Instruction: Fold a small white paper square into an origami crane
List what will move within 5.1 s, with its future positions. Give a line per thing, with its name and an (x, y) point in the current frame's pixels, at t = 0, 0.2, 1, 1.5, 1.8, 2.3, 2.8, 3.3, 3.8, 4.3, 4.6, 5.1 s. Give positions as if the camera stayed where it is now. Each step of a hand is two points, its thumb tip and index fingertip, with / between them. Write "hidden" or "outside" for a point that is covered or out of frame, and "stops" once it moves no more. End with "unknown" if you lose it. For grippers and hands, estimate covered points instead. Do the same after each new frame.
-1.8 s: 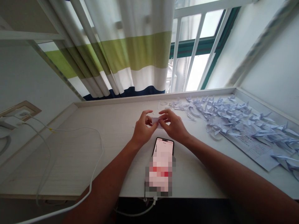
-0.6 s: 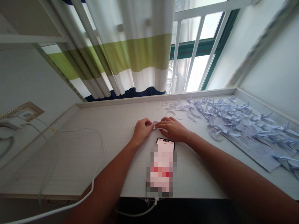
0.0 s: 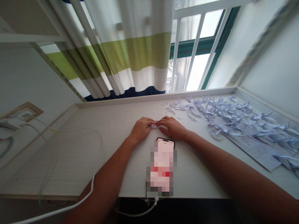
left hand: (150, 124)/(157, 124) (150, 126)/(158, 124) (152, 126)/(155, 126) (153, 125)/(155, 127) (155, 125)/(158, 126) (153, 125)/(155, 126) (152, 124)/(154, 126) (151, 124)/(153, 124) (154, 126)/(154, 126) (154, 126)/(153, 127) (156, 126)/(154, 127) (156, 127)/(158, 128)

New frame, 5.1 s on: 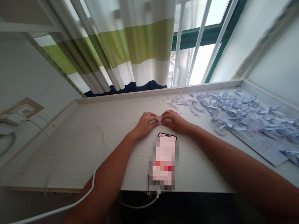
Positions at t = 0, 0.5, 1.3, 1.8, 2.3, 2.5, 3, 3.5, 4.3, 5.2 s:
left hand: (158, 122)/(159, 123) (157, 123)/(157, 125) (155, 122)/(154, 119) (153, 122)/(148, 120) (150, 121)/(149, 119) (151, 121)/(152, 121) (154, 122)/(159, 120) (154, 123)/(158, 122) (158, 119)/(160, 117) (158, 117)/(157, 118)
right hand: (161, 122)/(160, 123) (160, 122)/(160, 124) (161, 120)/(159, 114) (161, 122)/(159, 118) (161, 118)/(159, 115) (159, 119)/(157, 117) (164, 119)/(162, 121) (164, 124)/(161, 126) (160, 118)/(160, 118) (162, 118)/(158, 114)

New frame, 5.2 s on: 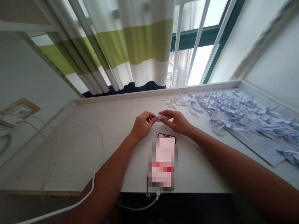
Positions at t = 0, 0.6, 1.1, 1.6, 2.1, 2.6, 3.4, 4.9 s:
small white folded paper: (159, 117) (158, 118) (159, 119) (158, 118) (157, 118) (158, 119) (157, 119) (162, 124)
left hand: (157, 118)/(156, 118) (160, 121)/(158, 120) (155, 118)/(156, 119) (155, 117)/(155, 119) (158, 118)/(156, 117) (159, 116)/(158, 118) (156, 113)/(155, 114) (167, 122)/(164, 123)
right hand: (161, 119)/(157, 115) (160, 118)/(157, 119) (161, 120)/(159, 121) (160, 120)/(158, 121) (157, 117)/(156, 120) (159, 117)/(158, 120) (159, 117)/(158, 118) (160, 116)/(163, 120)

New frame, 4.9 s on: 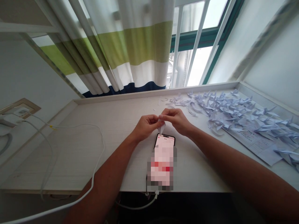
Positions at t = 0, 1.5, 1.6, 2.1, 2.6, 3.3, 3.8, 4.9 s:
small white folded paper: (161, 124) (159, 118) (158, 118) (157, 123) stops
left hand: (166, 122)/(163, 123) (159, 118)/(156, 116) (157, 117)/(154, 116) (155, 123)/(157, 122) (157, 123)/(158, 126) (157, 124)/(157, 125) (157, 124)/(156, 122) (157, 124)/(157, 119)
right hand: (159, 116)/(162, 120) (163, 112)/(165, 120) (163, 112)/(163, 114) (159, 125)/(158, 127) (160, 123)/(157, 125) (159, 123)/(160, 125) (160, 124)/(159, 122) (160, 122)/(159, 124)

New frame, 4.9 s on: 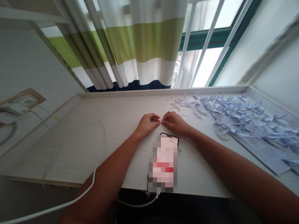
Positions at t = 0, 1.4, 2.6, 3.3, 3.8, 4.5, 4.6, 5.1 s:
left hand: (160, 123)/(160, 118) (159, 122)/(159, 117) (157, 122)/(162, 124) (159, 124)/(161, 125) (160, 124)/(160, 120) (159, 123)/(161, 124) (159, 122)/(160, 123) (159, 122)/(162, 121)
right hand: (163, 121)/(163, 124) (166, 120)/(160, 118) (161, 126)/(161, 126) (162, 123)/(162, 125) (162, 123)/(160, 119) (162, 125)/(159, 122) stops

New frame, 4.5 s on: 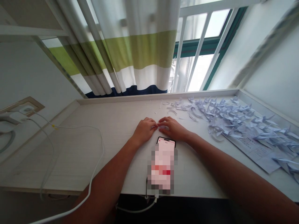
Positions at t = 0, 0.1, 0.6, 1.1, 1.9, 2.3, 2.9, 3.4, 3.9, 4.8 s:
small white folded paper: (158, 127) (158, 127) (157, 126) (158, 122) (159, 122) (159, 122) (159, 123) (158, 122) (158, 117) (158, 115)
left hand: (157, 127)/(159, 128) (156, 126)/(158, 127) (157, 126)/(160, 125) (160, 123)/(159, 122) (160, 120)/(159, 120) (160, 120)/(159, 119) (162, 121)/(159, 121) (160, 121)/(158, 122) (158, 117)/(155, 118) (160, 116)/(157, 115)
right hand: (160, 129)/(156, 126) (159, 129)/(156, 127) (159, 127)/(157, 126) (161, 121)/(159, 123) (160, 120)/(159, 120) (160, 120)/(158, 120) (159, 120)/(160, 122) (158, 124)/(155, 123) (159, 123)/(157, 121) (161, 116)/(162, 116)

